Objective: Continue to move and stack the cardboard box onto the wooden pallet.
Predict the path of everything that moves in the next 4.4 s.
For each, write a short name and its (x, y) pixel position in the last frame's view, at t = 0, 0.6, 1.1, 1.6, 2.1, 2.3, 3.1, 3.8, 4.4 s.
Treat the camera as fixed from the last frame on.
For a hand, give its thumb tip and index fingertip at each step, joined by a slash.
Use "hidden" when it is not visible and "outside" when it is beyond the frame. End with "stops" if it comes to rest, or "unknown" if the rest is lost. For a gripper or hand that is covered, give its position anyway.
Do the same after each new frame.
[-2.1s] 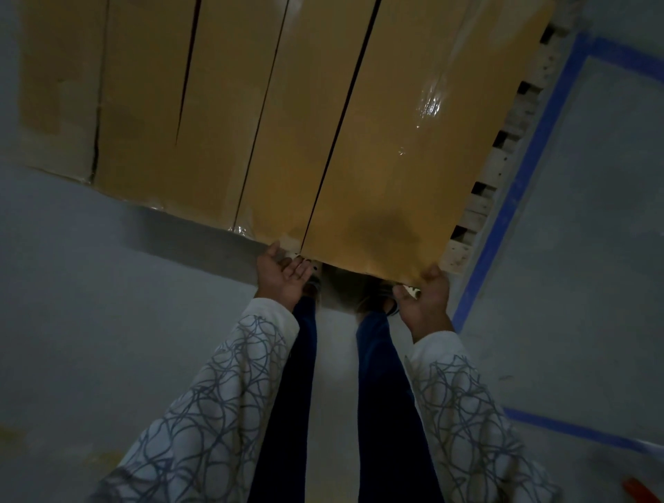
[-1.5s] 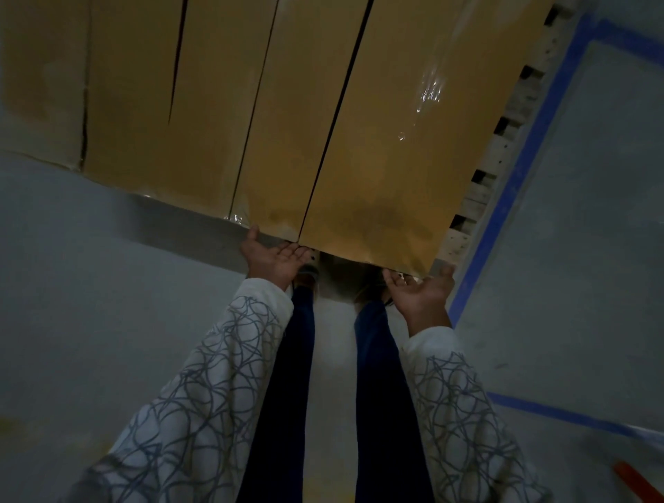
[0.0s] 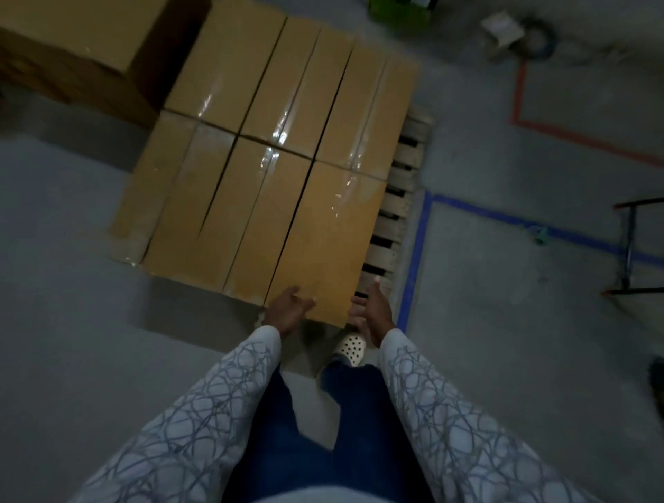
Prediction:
left hand: (313, 299)/(299, 292) (241, 348)/(233, 327) outside outside outside outside outside outside outside
right hand: (376, 276)/(363, 289) (263, 338)/(268, 332) outside/(8, 378) outside outside outside outside outside outside

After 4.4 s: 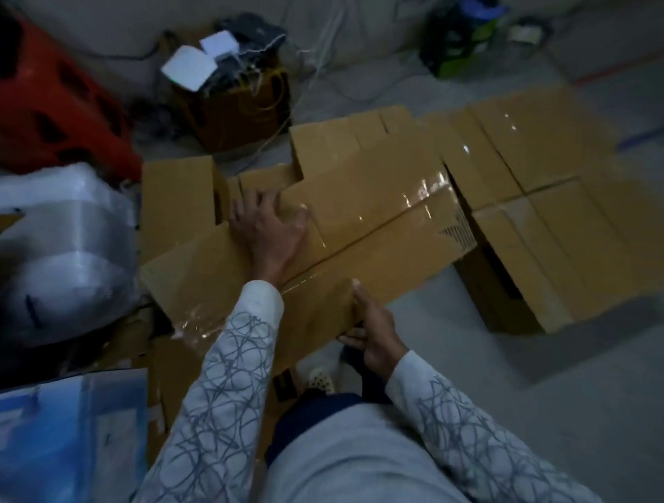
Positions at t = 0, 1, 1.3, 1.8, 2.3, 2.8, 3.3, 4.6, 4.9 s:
long taped cardboard box: (316, 254) outside outside outside outside outside outside (620, 117) (613, 119)
left hand: (305, 206)/(283, 191) outside outside outside outside outside outside (627, 114)/(600, 126) (628, 121)/(610, 127)
right hand: (357, 281)/(354, 296) outside outside outside outside outside outside (647, 107)/(635, 113) (647, 113)/(649, 111)

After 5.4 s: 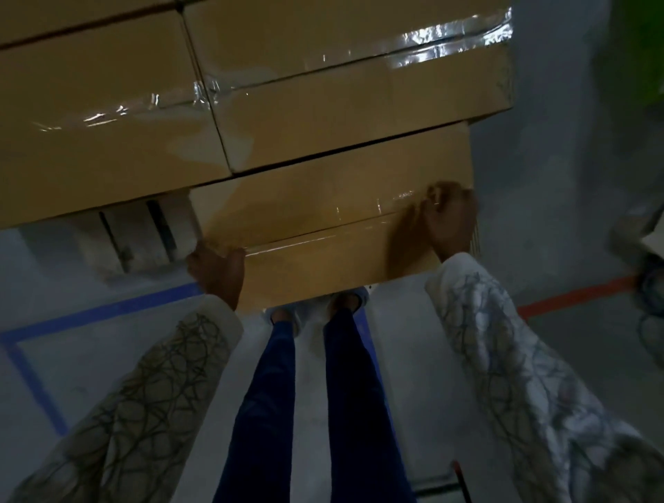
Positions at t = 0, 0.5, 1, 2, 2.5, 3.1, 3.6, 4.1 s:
long taped cardboard box: (334, 220) (339, 223) (361, 219) (378, 213) (375, 213) (376, 213) (372, 215) (382, 219)
left hand: (242, 252)/(209, 243) (236, 236)/(209, 224) (257, 238)/(252, 220) (260, 228)/(255, 202) (274, 231)/(248, 200) (272, 227)/(249, 202) (280, 229)/(262, 206) (276, 256)/(236, 220)
right hand: (425, 202)/(434, 195) (436, 169)/(470, 147) (478, 159)/(516, 136) (484, 157)/(522, 133) (478, 162)/(520, 133) (477, 163)/(520, 135) (485, 175)/(519, 136) (403, 214)/(427, 169)

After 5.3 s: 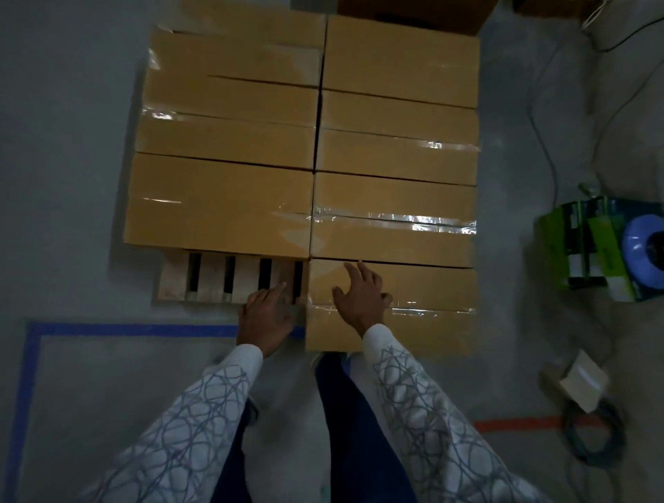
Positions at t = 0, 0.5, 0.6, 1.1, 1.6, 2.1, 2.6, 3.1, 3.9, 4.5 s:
long taped cardboard box: (394, 308) (375, 296) (376, 296) (379, 294) (380, 296) (383, 300) (391, 305) stops
left hand: (290, 318)/(283, 283) (307, 307)/(309, 305) unknown
right hand: (336, 288)/(347, 264) (327, 249)/(328, 227) unknown

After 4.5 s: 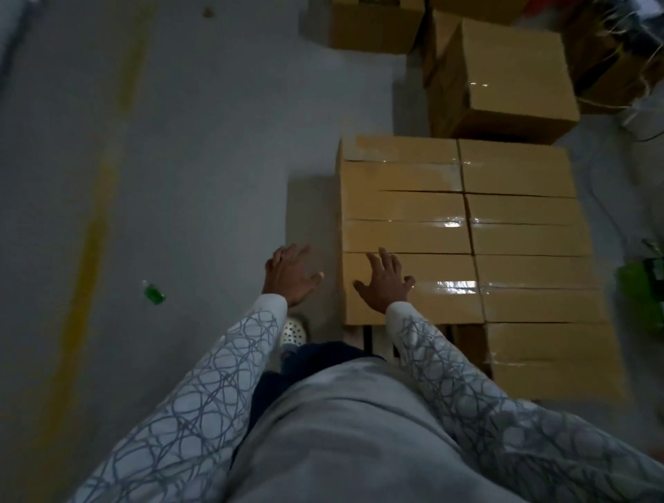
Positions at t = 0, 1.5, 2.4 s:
left hand: (319, 272)/(306, 246) outside outside
right hand: (355, 283)/(368, 255) outside outside

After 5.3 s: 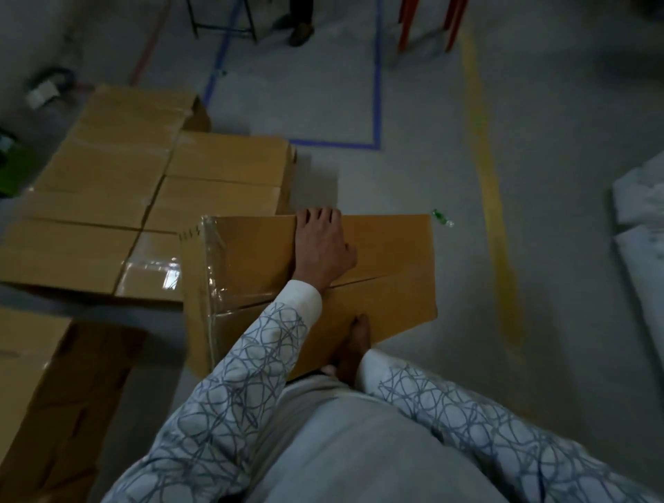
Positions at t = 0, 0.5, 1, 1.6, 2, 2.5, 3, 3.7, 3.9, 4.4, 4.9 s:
Crompton cardboard box: (316, 285) (323, 121) (271, 31) (232, 0) (251, 55) (252, 112) (247, 121) (242, 120) stops
left hand: (347, 247)/(332, 226) (337, 68)/(321, 58) outside outside (246, 50)/(237, 63) (260, 109)/(251, 120) (284, 110)/(290, 125) (285, 120)/(282, 121) (283, 119)/(281, 123) (288, 126)/(285, 127) (260, 115)/(253, 126)

